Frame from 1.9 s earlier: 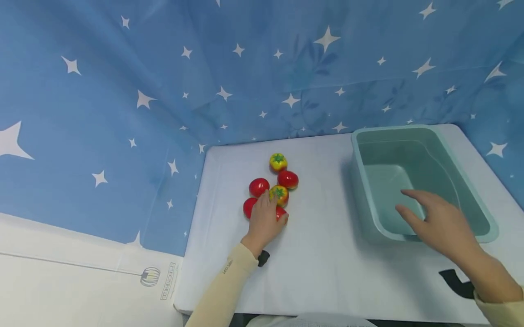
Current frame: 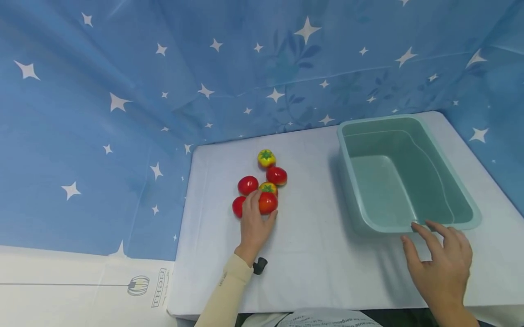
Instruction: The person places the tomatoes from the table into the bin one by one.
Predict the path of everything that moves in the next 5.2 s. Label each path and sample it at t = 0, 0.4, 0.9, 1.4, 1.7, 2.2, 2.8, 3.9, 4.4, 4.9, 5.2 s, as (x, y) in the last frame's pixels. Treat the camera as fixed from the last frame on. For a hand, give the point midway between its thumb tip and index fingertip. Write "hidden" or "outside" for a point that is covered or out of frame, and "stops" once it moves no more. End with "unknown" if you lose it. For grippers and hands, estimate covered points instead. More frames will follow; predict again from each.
red and yellow tomato: (267, 203) (274, 186) (299, 168) (345, 162) (362, 166) (374, 166) (375, 172) (395, 215) stops
left hand: (273, 202) (280, 184) (303, 165) (346, 161) (366, 163) (389, 166) (393, 175) (385, 176) (345, 151) (269, 162) (245, 178)

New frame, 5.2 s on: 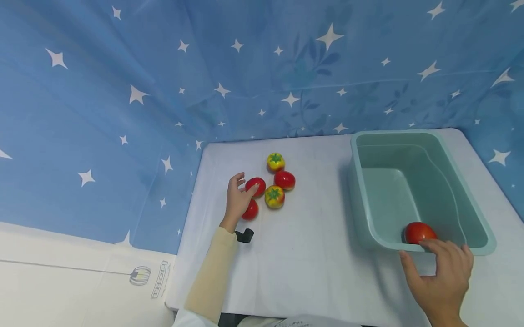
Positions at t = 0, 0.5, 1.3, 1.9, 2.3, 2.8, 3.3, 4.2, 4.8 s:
red and yellow tomato: (250, 210) (249, 206) (249, 211) (252, 208) (254, 199) (259, 189) (272, 181) (315, 175) (358, 177)
left hand: (254, 180) (258, 199) (254, 207) (257, 206) (259, 198) (265, 187) (278, 179) (322, 172) (364, 175)

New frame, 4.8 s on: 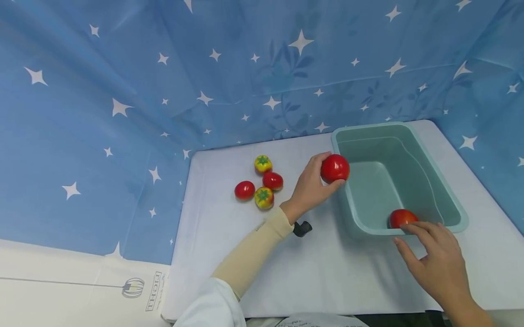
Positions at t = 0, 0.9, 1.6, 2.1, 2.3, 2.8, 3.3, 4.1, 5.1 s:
red and yellow tomato: (334, 169) (362, 177) (368, 177) (369, 183) stops
left hand: (342, 168) (374, 179) (380, 178) (373, 174) (358, 171) (303, 166) (261, 175) (249, 188) (245, 184)

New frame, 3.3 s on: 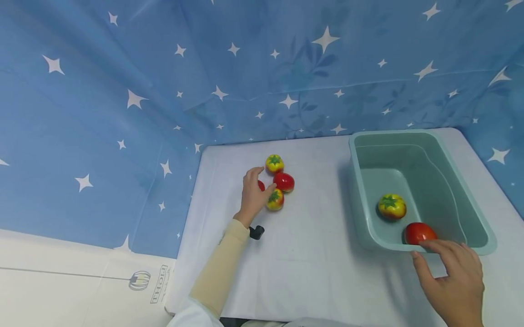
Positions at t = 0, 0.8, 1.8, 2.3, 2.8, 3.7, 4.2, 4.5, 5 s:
red tomato: (259, 187) (255, 188) (251, 183) (262, 172) (284, 169) (336, 169) (378, 176) (384, 179) (394, 181)
left hand: (273, 176) (259, 188) (255, 184) (267, 171) (288, 168) (338, 169) (379, 175) (386, 179) (396, 182)
right hand: (425, 248) (425, 248) (425, 248) (425, 249) (425, 248) (423, 232) stops

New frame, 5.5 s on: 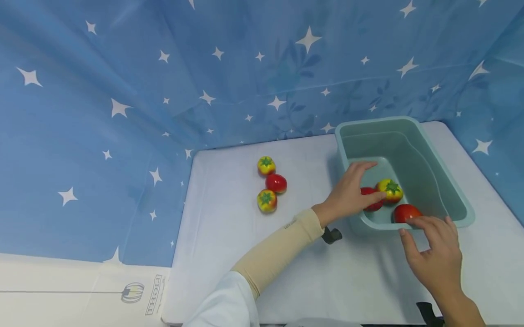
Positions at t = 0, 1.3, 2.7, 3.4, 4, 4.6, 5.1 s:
red and yellow tomato: (267, 201) hidden (268, 203) (268, 197) (269, 182) (276, 176) (292, 170)
left hand: (387, 180) (291, 173) (276, 199) (276, 194) (277, 179) (283, 173) (300, 166)

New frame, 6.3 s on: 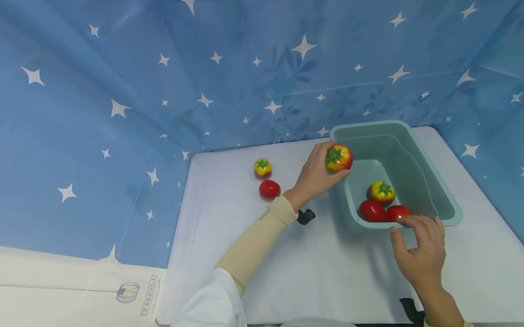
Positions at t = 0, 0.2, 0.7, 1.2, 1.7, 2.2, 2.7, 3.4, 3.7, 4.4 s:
red and yellow tomato: (339, 159) (350, 161) (359, 165) (362, 169) (366, 168) (367, 164) (365, 169) stops
red tomato: (269, 190) (269, 190) (269, 190) (269, 190) (269, 190) (269, 190) (269, 190) (269, 190) (269, 190) (256, 188)
left hand: (348, 156) (357, 158) (367, 164) (370, 168) (376, 167) (377, 163) (371, 162) (334, 157) (320, 167) (287, 184)

